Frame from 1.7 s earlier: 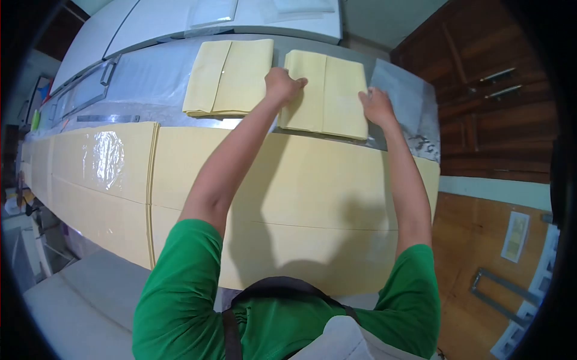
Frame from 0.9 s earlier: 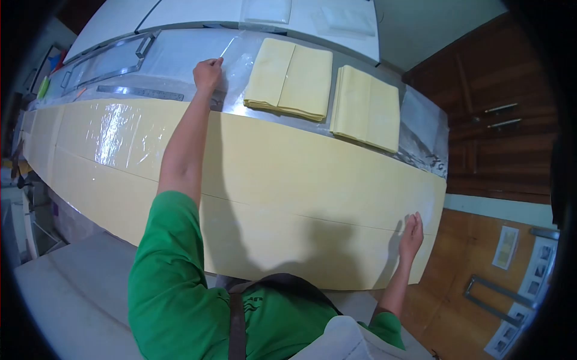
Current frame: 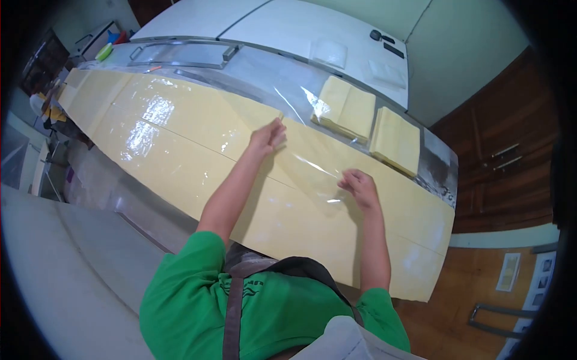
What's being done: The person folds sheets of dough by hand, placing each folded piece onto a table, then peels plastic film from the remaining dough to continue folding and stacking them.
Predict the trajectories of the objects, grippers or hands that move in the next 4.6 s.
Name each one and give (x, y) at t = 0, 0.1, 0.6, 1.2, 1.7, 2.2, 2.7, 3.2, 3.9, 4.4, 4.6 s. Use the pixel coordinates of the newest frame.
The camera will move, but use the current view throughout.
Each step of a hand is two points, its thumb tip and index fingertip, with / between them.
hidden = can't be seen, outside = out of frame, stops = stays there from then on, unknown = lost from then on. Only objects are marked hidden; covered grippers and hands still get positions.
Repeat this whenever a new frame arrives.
clear plastic film sheet: (311, 148) (327, 162) (351, 179) (342, 175) (339, 177) (338, 177) (340, 174) (339, 172) (339, 173) (341, 175) (344, 174)
left hand: (276, 118)/(277, 122) (272, 116)/(272, 119) (279, 172)/(275, 167) (269, 164)/(263, 161) (272, 160)/(269, 159) (273, 162)/(269, 160) (273, 158)/(269, 159) (274, 158)/(270, 156) (277, 154)/(274, 153) (273, 152)/(271, 154) (279, 141)/(273, 142)
right hand: (348, 170)/(345, 170) (376, 192)/(373, 192) (435, 214)/(439, 220) unknown

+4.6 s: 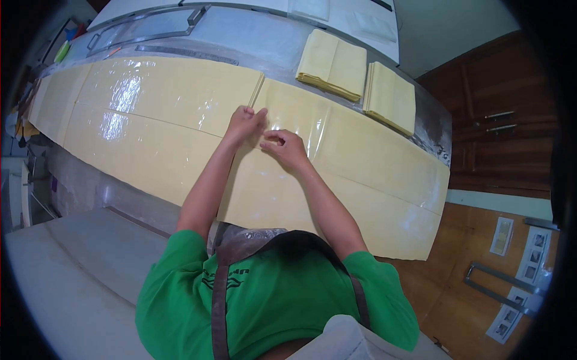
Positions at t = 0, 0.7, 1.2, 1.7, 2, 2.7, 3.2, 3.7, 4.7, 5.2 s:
clear plastic film sheet: (341, 139) (334, 145) (336, 144) (336, 145) (334, 142) (330, 138) (325, 138) (359, 145) (354, 136) (354, 136)
clear plastic film sheet: hidden hidden hidden hidden (322, 133) (325, 134) (377, 168) (418, 230) (439, 266) (359, 242)
left hand: (264, 107)/(257, 109) (290, 103)/(287, 103) (299, 110)/(298, 108) (301, 108)/(295, 108) (297, 95)/(292, 95) (288, 118)/(289, 114) (277, 124)/(283, 105) (380, 178)/(388, 164) (448, 252)/(448, 240) (270, 169)/(274, 160)
right hand: (264, 140)/(267, 134) (294, 113)/(292, 115) (298, 115)/(294, 116) (301, 114)/(296, 115) (307, 118)/(304, 120) (300, 118)/(299, 120) (396, 179)/(393, 180) (452, 234)/(449, 233) (449, 249)/(449, 244) (404, 257)/(423, 252)

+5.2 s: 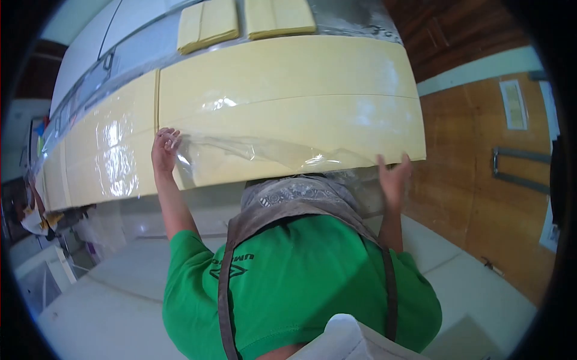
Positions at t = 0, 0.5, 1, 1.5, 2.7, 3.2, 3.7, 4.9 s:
clear plastic film sheet: (279, 157) (259, 155) (277, 136) (279, 128) (262, 138) (263, 135) (276, 135) (272, 130)
left hand: (164, 131)/(168, 123) (165, 144)/(168, 142) (178, 128)/(181, 131) (154, 120)/(155, 116) (162, 149)/(155, 130) (167, 153)/(164, 149) (188, 138)/(173, 127) (300, 128)/(299, 113)
right hand: (373, 160)/(400, 146) (380, 172)/(379, 171) (412, 116)/(409, 118) (430, 113)/(427, 113) (401, 101)/(400, 107) (394, 117)/(397, 124) (382, 117)/(387, 120) (375, 133)/(373, 129)

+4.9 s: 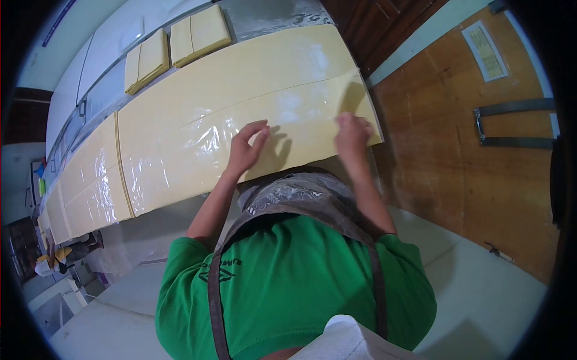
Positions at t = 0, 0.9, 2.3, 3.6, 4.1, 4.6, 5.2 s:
yellow dough sheet: (261, 137) (232, 147) (181, 164) (178, 165) (180, 166) (189, 164) (153, 94)
clear plastic film sheet: (243, 139) (179, 157) (139, 180) (137, 172) hidden hidden hidden
left hand: (268, 133)/(265, 118) (214, 130)/(219, 126) (154, 161)/(166, 154) (137, 184)/(148, 193) (158, 172)/(148, 155) (164, 169)/(150, 163) (129, 91)/(131, 93)
right hand: (342, 122)/(340, 118) (269, 116)/(279, 113) (197, 190)/(172, 176) (153, 204)/(143, 185) (189, 168)/(192, 154) (186, 156)/(202, 146) (151, 79)/(161, 76)

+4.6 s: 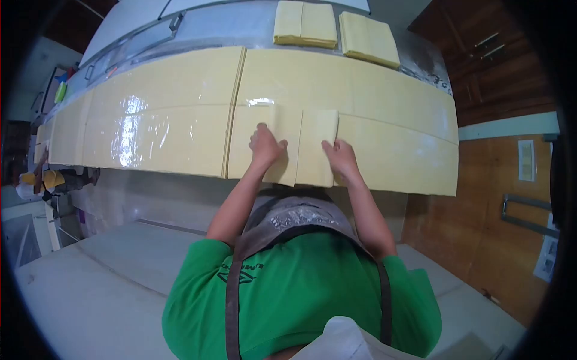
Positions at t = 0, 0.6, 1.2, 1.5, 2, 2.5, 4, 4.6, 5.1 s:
yellow dough sheet: (300, 147) (308, 59) (312, 25) stops
yellow dough sheet: (347, 85) (347, 85) (347, 85) (360, 109) (389, 101) (374, 99) (305, 79) stops
clear plastic film sheet: (340, 85) (340, 85) (340, 85) (340, 85) (359, 102) (337, 101) (265, 90) (267, 84) (273, 93)
left hand: (284, 139)/(265, 124) (292, 40)/(286, 43) (298, 11)/(287, 3) (328, 46)/(323, 35) (428, 98)/(425, 101) (420, 112)/(419, 98) (308, 66)/(321, 65) (226, 77)/(239, 79) (263, 64)/(261, 79)
right hand: (325, 140)/(338, 138) (337, 50)/(339, 52) (371, 56)/(376, 51) (456, 122)/(462, 128) (448, 116)/(446, 113) (433, 112)/(436, 112) (330, 90)/(333, 67) (265, 110)/(263, 96) (277, 90)/(278, 87)

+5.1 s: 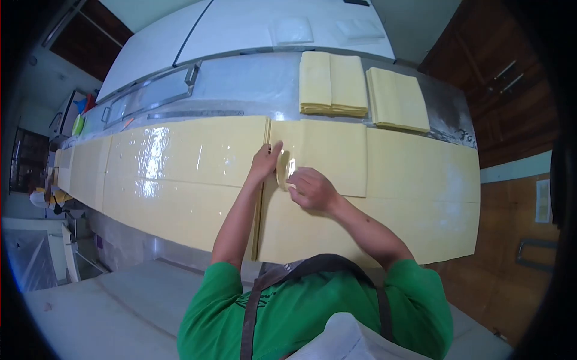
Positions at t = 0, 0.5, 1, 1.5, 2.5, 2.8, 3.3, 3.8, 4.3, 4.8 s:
yellow dough sheet: (325, 157) (334, 158) (337, 158) (387, 119) (400, 98) stops
clear plastic film sheet: hidden hidden hidden hidden (277, 86) (261, 88) (294, 118) (372, 153) (376, 161) (360, 163)
left hand: (278, 142)/(278, 156) (315, 146)/(310, 127) (321, 149)/(306, 145) (369, 104)/(363, 106) (275, 81)/(271, 81) (253, 86)/(252, 86) (262, 132)/(263, 139) (284, 157)/(279, 155) (290, 148)/(282, 154) (284, 174)/(271, 169)
right hand: (293, 185)/(294, 181) (364, 170)/(372, 159) (361, 148)/(368, 155) (413, 111)/(412, 112) (447, 189)/(448, 186) (353, 151)/(349, 149) (334, 142)/(329, 142) (464, 176)/(463, 175) (474, 177)/(476, 166) (423, 171)/(429, 157)

